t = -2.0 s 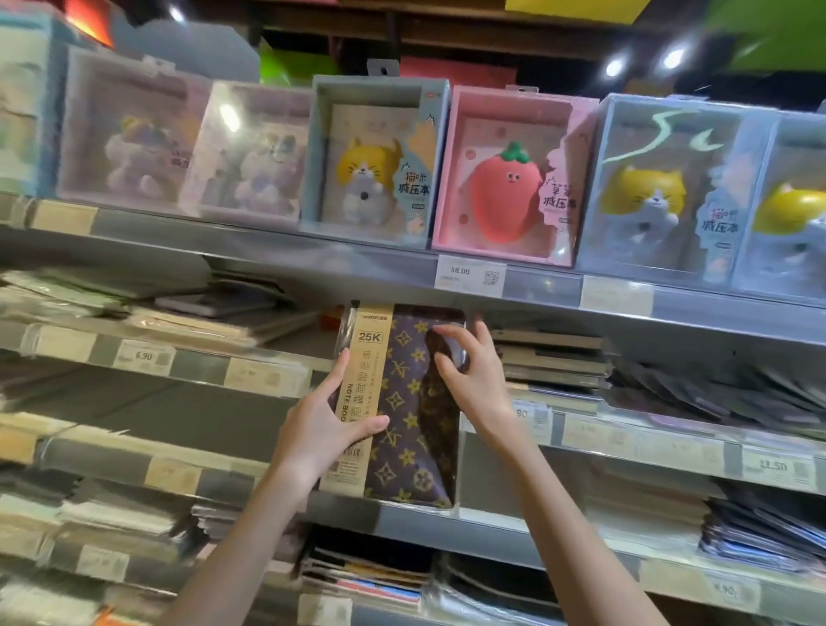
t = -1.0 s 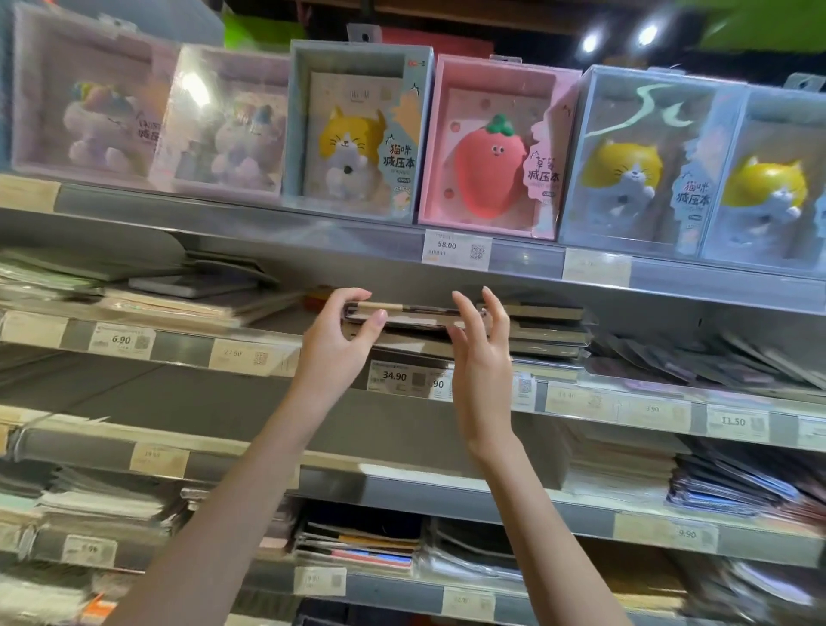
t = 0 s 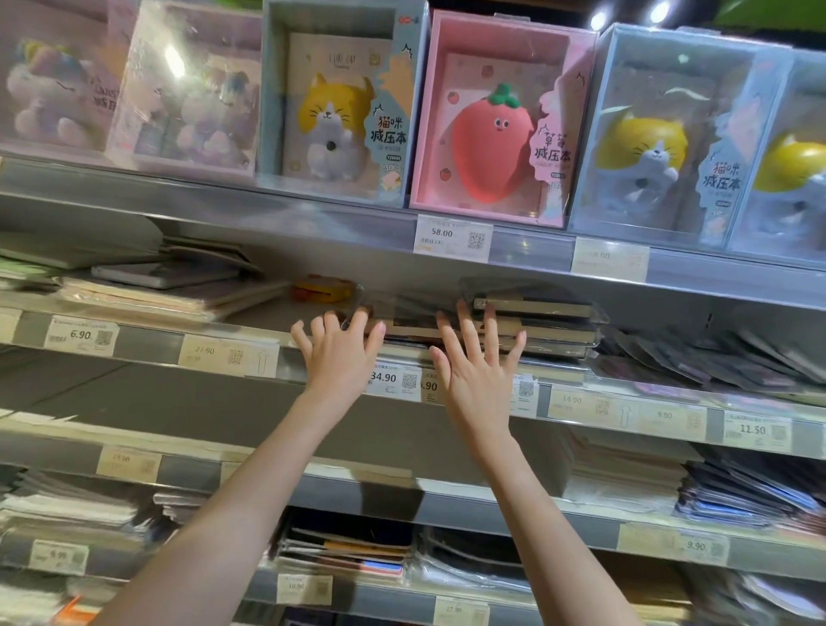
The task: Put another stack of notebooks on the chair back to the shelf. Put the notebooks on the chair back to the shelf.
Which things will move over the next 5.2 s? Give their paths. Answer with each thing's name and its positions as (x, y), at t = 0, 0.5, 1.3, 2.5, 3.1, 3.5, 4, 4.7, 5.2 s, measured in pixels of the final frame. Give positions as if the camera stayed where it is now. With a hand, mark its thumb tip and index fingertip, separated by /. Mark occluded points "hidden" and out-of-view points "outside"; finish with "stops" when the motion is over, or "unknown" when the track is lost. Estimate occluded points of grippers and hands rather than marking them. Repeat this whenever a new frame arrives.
dark checkered notebook stack: hidden hidden hidden outside outside outside outside outside (379, 530)
left hand: (376, 321)/(362, 316) (368, 340)/(360, 312) (356, 443)/(357, 407) outside outside outside outside outside (333, 575)/(303, 497)
right hand: (439, 343)/(445, 323) (446, 365)/(447, 330) (422, 454)/(428, 412) outside outside outside outside outside/(390, 616) (431, 467)/(461, 403)

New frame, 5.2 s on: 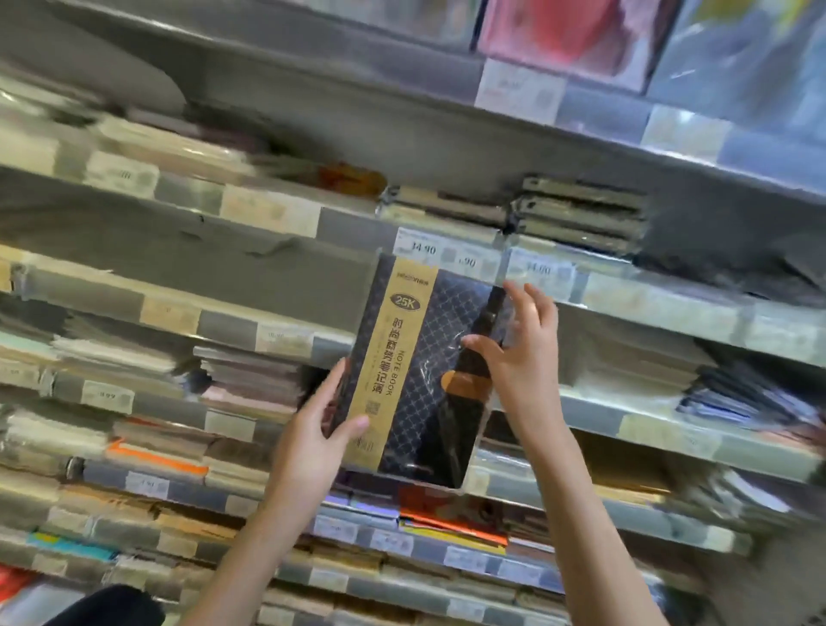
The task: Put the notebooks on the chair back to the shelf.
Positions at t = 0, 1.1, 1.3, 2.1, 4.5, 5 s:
brown star-patterned notebook stack: (445, 213) (445, 213) (445, 213) (445, 213) (517, 214) (519, 215)
dark checkered notebook stack: (419, 370) (581, 192) (592, 173) (573, 183) (631, 202) (635, 199)
left hand: (369, 414)/(343, 346) (522, 176)/(502, 161) (570, 155)/(525, 138) (548, 158)/(514, 149) (510, 228)/(439, 238) (512, 225)/(437, 231)
right hand: (464, 334)/(501, 278) (598, 243)/(612, 204) (615, 201)/(630, 162) (593, 226)/(602, 192) (642, 263)/(656, 214) (643, 257)/(655, 208)

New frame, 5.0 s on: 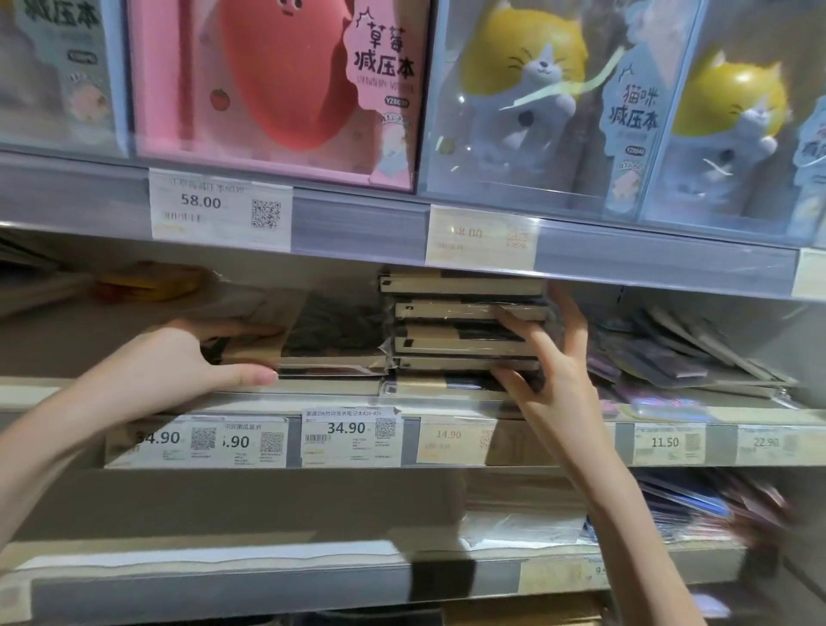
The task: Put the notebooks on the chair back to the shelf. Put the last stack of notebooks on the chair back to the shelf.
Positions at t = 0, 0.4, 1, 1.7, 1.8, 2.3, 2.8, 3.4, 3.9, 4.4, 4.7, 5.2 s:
left hand: (287, 376)/(181, 397) (295, 371)/(270, 353) (227, 400)/(255, 367) outside/(14, 572) outside outside outside outside outside outside outside outside
right hand: (494, 366)/(490, 310) (504, 366)/(491, 310) (480, 394)/(504, 340) (229, 593)/(244, 519) outside/(187, 597) outside outside outside outside outside outside outside

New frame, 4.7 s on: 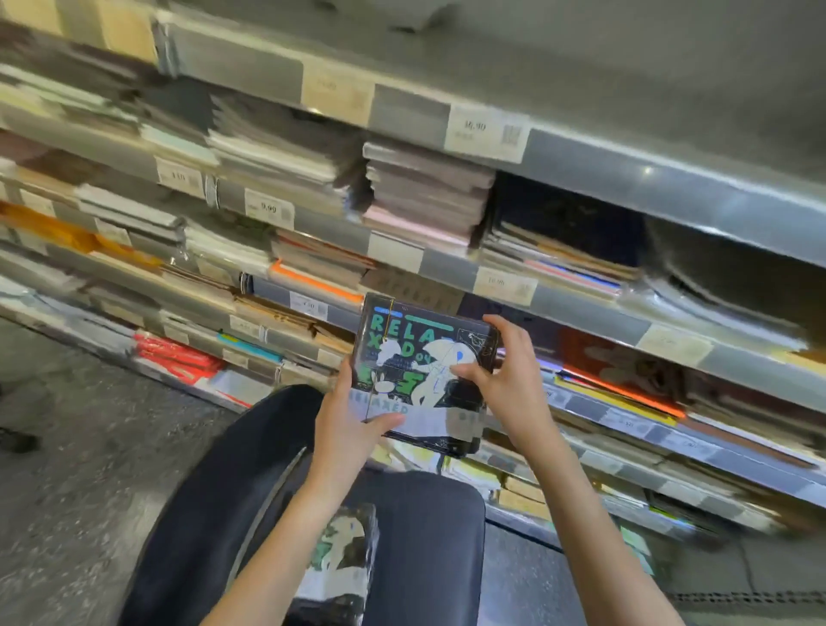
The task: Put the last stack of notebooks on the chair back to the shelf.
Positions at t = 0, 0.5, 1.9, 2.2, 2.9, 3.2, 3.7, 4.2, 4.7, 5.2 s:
RELAXED cartoon notebook stack: (421, 374) outside hidden hidden hidden hidden hidden hidden hidden hidden
left hand: (403, 416)/(359, 355) (508, 149)/(424, 14) outside outside outside outside (500, 44)/outside (405, 295)/(409, 243) (343, 472)/(344, 438) (318, 579)/(302, 525)
right hand: (452, 362)/(479, 313) (620, 47)/outside outside outside outside outside (577, 49)/outside (456, 287)/(470, 247) (393, 461)/(403, 428) (349, 531)/(368, 487)

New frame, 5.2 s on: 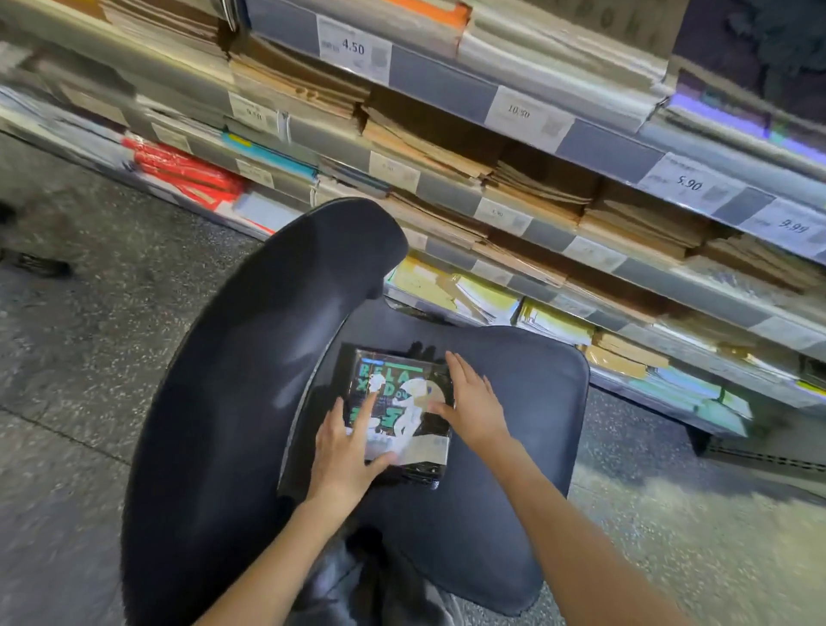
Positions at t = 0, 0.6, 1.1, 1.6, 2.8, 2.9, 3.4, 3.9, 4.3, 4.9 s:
RELAXED cartoon notebook stack: (398, 413) (401, 411) (420, 397) (549, 280) hidden hidden hidden hidden hidden hidden
left hand: (393, 447)/(368, 387) (391, 467)/(366, 385) (414, 451)/(377, 366) (503, 362)/(457, 225) unknown
right hand: (426, 397)/(448, 346) (422, 397)/(439, 360) (451, 368)/(462, 333) (600, 237)/(630, 159) unknown

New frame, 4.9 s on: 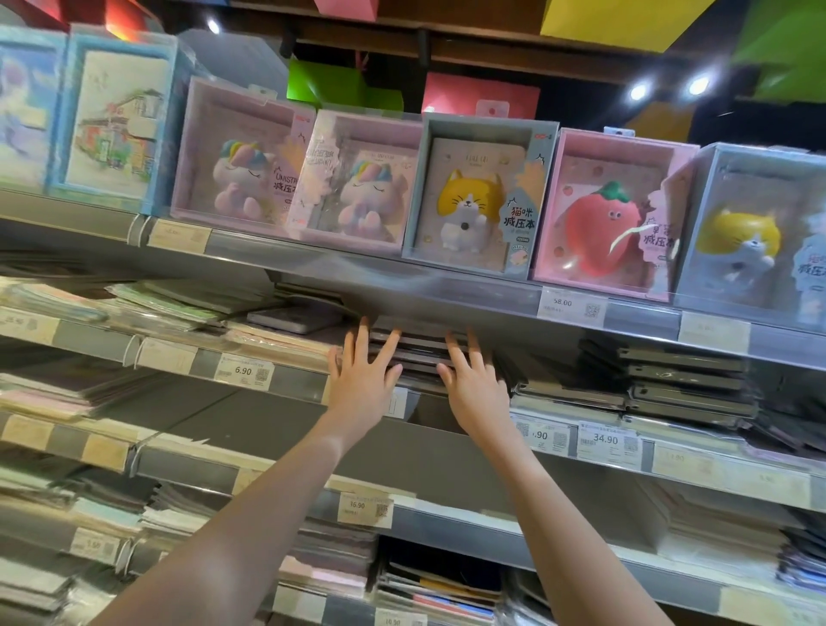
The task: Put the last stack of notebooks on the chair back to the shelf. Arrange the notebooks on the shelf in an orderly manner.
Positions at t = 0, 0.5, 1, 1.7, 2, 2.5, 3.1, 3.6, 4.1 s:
left hand: (397, 361)/(394, 323) (395, 393)/(388, 354) (385, 475)/(378, 430) outside outside outside outside outside outside
right hand: (440, 362)/(449, 331) (438, 395)/(444, 362) (418, 468)/(423, 430) outside outside outside outside outside outside

